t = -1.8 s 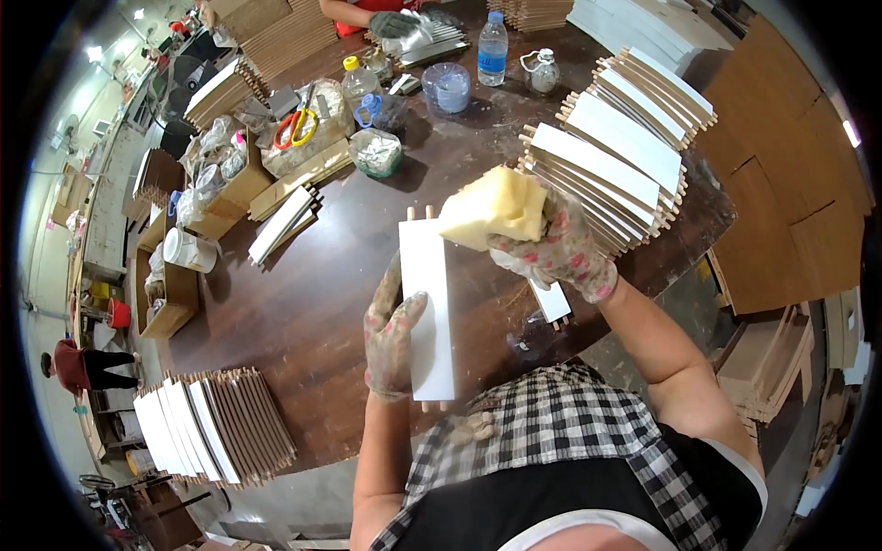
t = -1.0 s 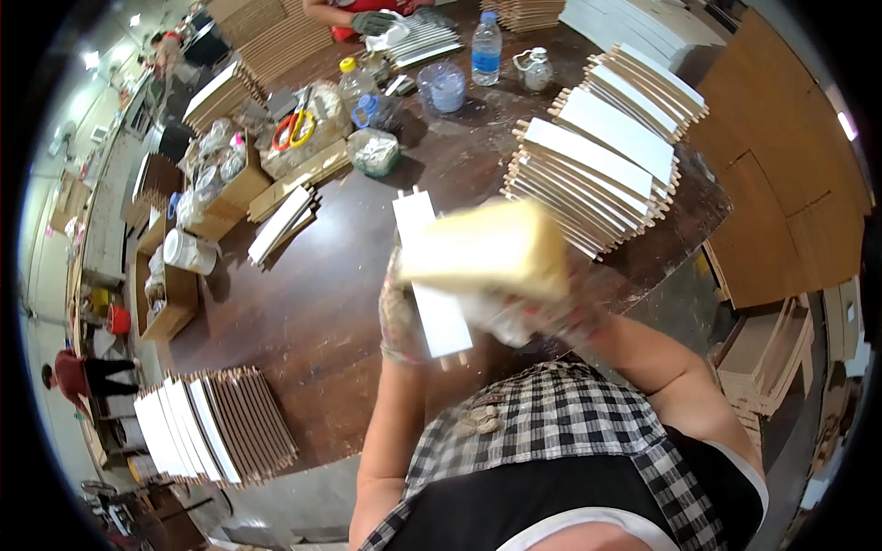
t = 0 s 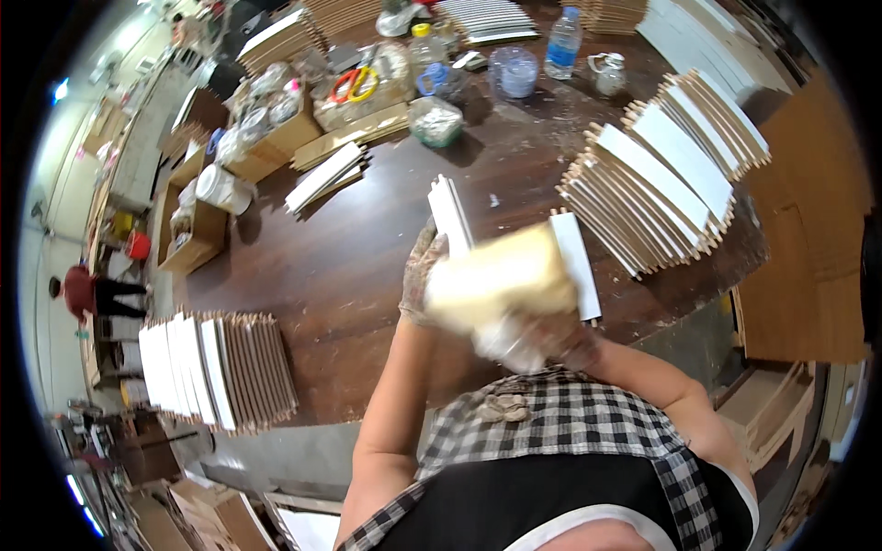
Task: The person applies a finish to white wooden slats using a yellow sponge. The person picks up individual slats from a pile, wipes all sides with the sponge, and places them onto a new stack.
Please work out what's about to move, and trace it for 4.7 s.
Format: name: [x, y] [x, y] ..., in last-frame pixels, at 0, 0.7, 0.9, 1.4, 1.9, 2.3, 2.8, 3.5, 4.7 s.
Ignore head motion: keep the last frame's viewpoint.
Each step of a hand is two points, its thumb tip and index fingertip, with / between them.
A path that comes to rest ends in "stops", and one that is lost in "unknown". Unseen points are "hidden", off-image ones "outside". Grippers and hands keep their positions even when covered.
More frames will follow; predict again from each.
yellow sponge: [502, 277] [533, 240] [608, 221] [713, 281] [571, 303] [560, 307] [555, 195] [626, 231] [577, 187]
white cloth: [510, 346] [544, 306] [597, 288] [672, 332] [577, 348] [573, 304] [566, 254] [609, 304] [559, 272]
white wooden slat: [456, 241] [209, 381] stops
white wooden slat: [576, 266] [576, 266] [576, 266] [576, 269] [496, 264] [498, 270] [496, 278] [503, 251] [515, 287]
left hand: [440, 235]/[454, 229] [221, 373]/[200, 350] [247, 326]/[235, 304] [565, 282]/[590, 262] [474, 258]/[481, 244] [472, 259]/[465, 219] [474, 260]/[464, 225] [465, 230]/[491, 221] [499, 238]/[517, 232]
right hand: [518, 314]/[504, 271] [584, 239]/[535, 234] [627, 243]/[611, 228] [704, 297]/[716, 277] [576, 337]/[587, 275] [570, 334]/[565, 273] [560, 222]/[563, 187] [646, 272]/[627, 221] [583, 228]/[574, 198]

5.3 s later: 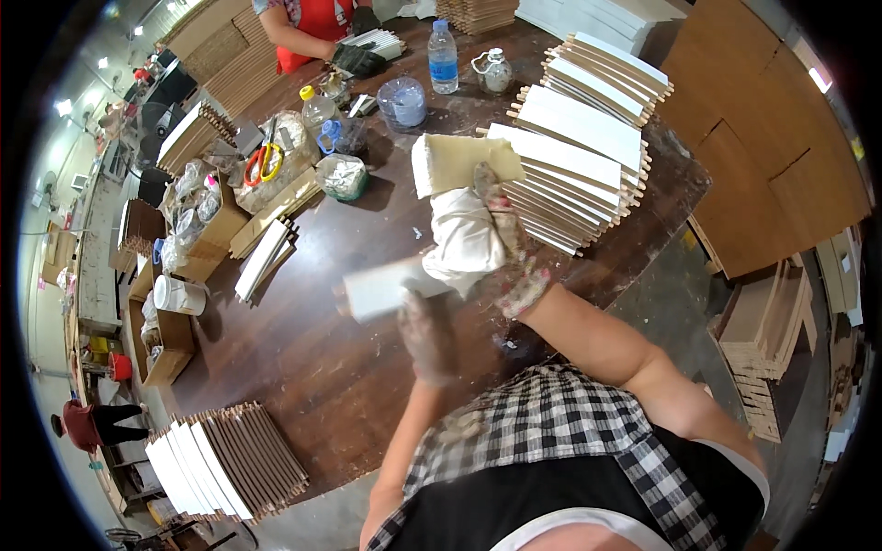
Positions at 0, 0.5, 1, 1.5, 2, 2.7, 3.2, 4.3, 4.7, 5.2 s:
yellow sponge: [464, 163] [496, 299] [495, 293] [489, 281] [387, 267] [545, 238] [549, 257] [496, 340] [503, 342] [468, 213]
white cloth: [463, 238] [531, 342] [539, 341] [534, 331] [428, 336] [554, 313] [559, 325] hidden hidden hidden
white wooden slat: [404, 285] [378, 302] [376, 302] [372, 317] [418, 334] [404, 327] [402, 334] [376, 301] [375, 298] [410, 304]
left hand: [439, 300]/[425, 281] [354, 276]/[381, 267] [350, 273]/[378, 265] [351, 275]/[376, 266] [397, 292]/[399, 262] [350, 280]/[366, 289] [367, 280]/[391, 255] [381, 281]/[366, 251] [373, 280]/[359, 249] [399, 292]/[382, 260]
right hand: [490, 173]/[463, 174] [514, 330]/[495, 273] [503, 325]/[492, 269] [507, 300]/[489, 249] [418, 308]/[402, 239] [580, 243]/[533, 235] [582, 251]/[503, 262] [517, 346]/[487, 287] [523, 359]/[494, 307] [475, 263]/[466, 188]

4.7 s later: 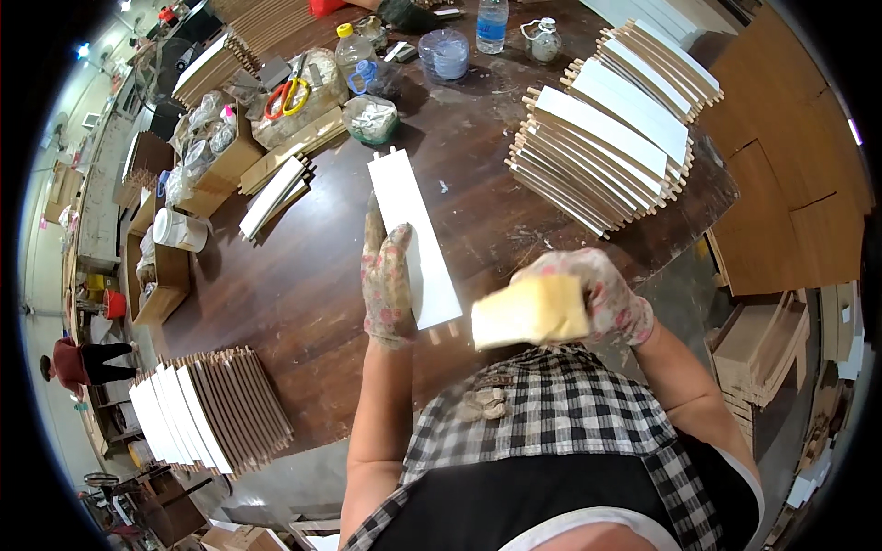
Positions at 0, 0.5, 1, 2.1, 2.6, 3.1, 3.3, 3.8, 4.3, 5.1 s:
yellow sponge: [531, 311] [512, 168] [529, 180] [465, 161] [455, 195] [550, 207] [529, 213] [529, 223] [646, 258] [655, 240]
white cloth: hidden hidden hidden [490, 236] [524, 264] [550, 286] [540, 284] [539, 291] [624, 321] [653, 297]
white wooden slat: [415, 240] [443, 255] [452, 276] [470, 268] [466, 270] [368, 280] [286, 319] [277, 384] stops
white wooden slat: [605, 129] [605, 129] [605, 129] [605, 129] [605, 129] [605, 129] [605, 129] [605, 129] [605, 129] [528, 205]
left hand: [396, 227]/[382, 193] [423, 243]/[407, 208] [432, 271]/[419, 225] [433, 238]/[459, 218] [431, 243]/[453, 222] [357, 266]/[346, 244] [325, 312]/[261, 292] [290, 379]/[272, 371] [502, 201]/[519, 160] [519, 201]/[511, 191]
right hand: [548, 333]/[528, 273] [513, 222]/[511, 143] [520, 234]/[532, 151] [458, 197]/[475, 140] [448, 236]/[471, 167] [562, 234]/[537, 234] [547, 236]/[524, 240] [577, 232]/[518, 236] [648, 286]/[655, 251] [662, 278]/[659, 232]

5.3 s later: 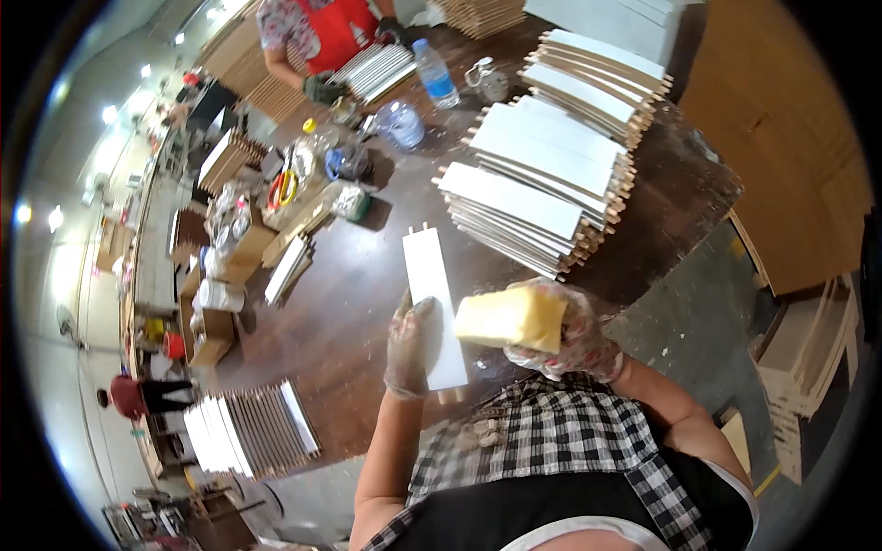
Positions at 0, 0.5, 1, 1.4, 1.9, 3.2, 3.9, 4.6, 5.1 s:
yellow sponge: [511, 318] [453, 253] [394, 327] [388, 379] [413, 265] [340, 300] [454, 271] [472, 283] [409, 329]
white cloth: [531, 360] [475, 313] [414, 373] [425, 356] [442, 330] [356, 356] [467, 343] [488, 345] [429, 378]
white wooden slat: [436, 309] [395, 363] [369, 340] [356, 318] [357, 363] [384, 361] [333, 316] [362, 334] [340, 329]
left hand: [425, 305]/[432, 294] [391, 360]/[381, 321] [358, 329]/[371, 307] [340, 313]/[359, 294] [359, 372]/[349, 320] [377, 338]/[371, 305] [342, 320]/[342, 298] [370, 338]/[320, 321] [327, 337]/[348, 307]
right hand: [511, 353]/[513, 293] [469, 287]/[461, 254] [401, 364]/[396, 321] [418, 409]/[397, 359] [416, 310]/[423, 250] [347, 332]/[340, 286] [469, 285]/[455, 272] [487, 298]/[470, 298] [442, 343]/[421, 309]

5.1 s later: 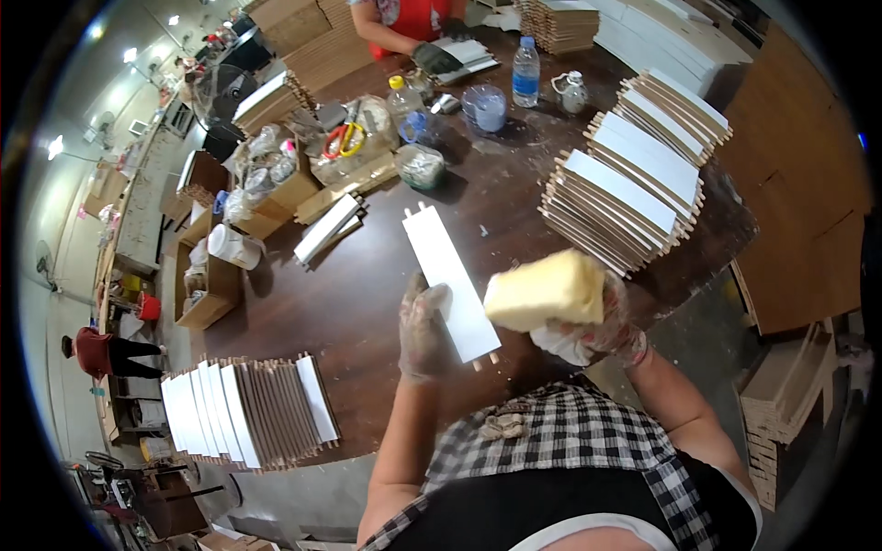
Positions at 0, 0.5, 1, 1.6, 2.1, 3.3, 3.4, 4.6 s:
yellow sponge: [546, 291] [524, 254] [530, 239] [524, 308] [540, 338] [518, 296] [561, 243] [566, 280]
white cloth: [562, 343] [547, 306] [551, 294] [542, 350] hidden [526, 366] [554, 321] [580, 343]
white wooden slat: [451, 285] [457, 299] [457, 316] [455, 288] [437, 273] [467, 268] [468, 266] [491, 406]
left hand: [432, 293]/[447, 266] [445, 306]/[437, 265] [446, 326]/[438, 279] [445, 288]/[432, 251] [425, 273]/[421, 240] [445, 257]/[480, 255] [442, 252]/[476, 242] [490, 320]/[508, 315]
right hand: [591, 304]/[556, 272] [529, 314]/[529, 252] [536, 282]/[533, 220] [541, 350]/[527, 294] [574, 362]/[546, 308] [547, 340]/[514, 279] [610, 274]/[542, 255] [606, 271]/[563, 280]

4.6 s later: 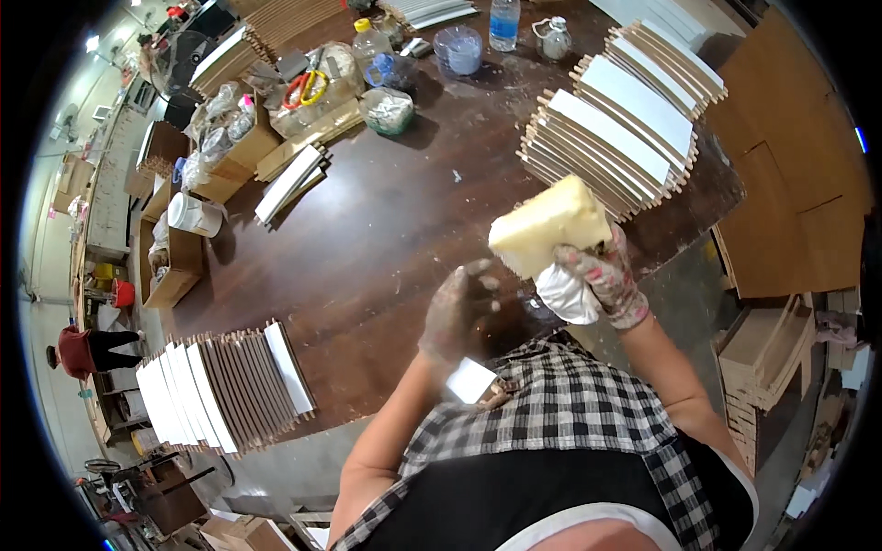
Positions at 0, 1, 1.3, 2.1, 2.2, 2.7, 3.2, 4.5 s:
yellow sponge: [550, 226] [527, 246] [509, 254] [491, 299] [501, 293] [511, 245] [509, 240] [640, 273]
white cloth: [566, 295] [549, 304] [537, 307] [535, 307] [535, 307] [534, 307] [533, 298] [632, 328]
white wooden slat: [471, 365] [425, 294] [412, 281] [395, 266] [396, 266] [388, 278] [289, 333] [281, 367]
left hand: [468, 270]/[486, 265] [410, 255]/[400, 219] [391, 245]/[375, 211] [371, 227]/[359, 200] [372, 229]/[361, 203] [374, 256]/[383, 250] [307, 325]/[277, 307] [594, 163]/[628, 135]
right hand: [594, 217]/[547, 226] [575, 240]/[540, 222] [538, 297]/[516, 236] [503, 320]/[495, 269] [510, 320]/[505, 267] [552, 264]/[526, 234] [518, 264]/[519, 230] [659, 287]/[645, 267]

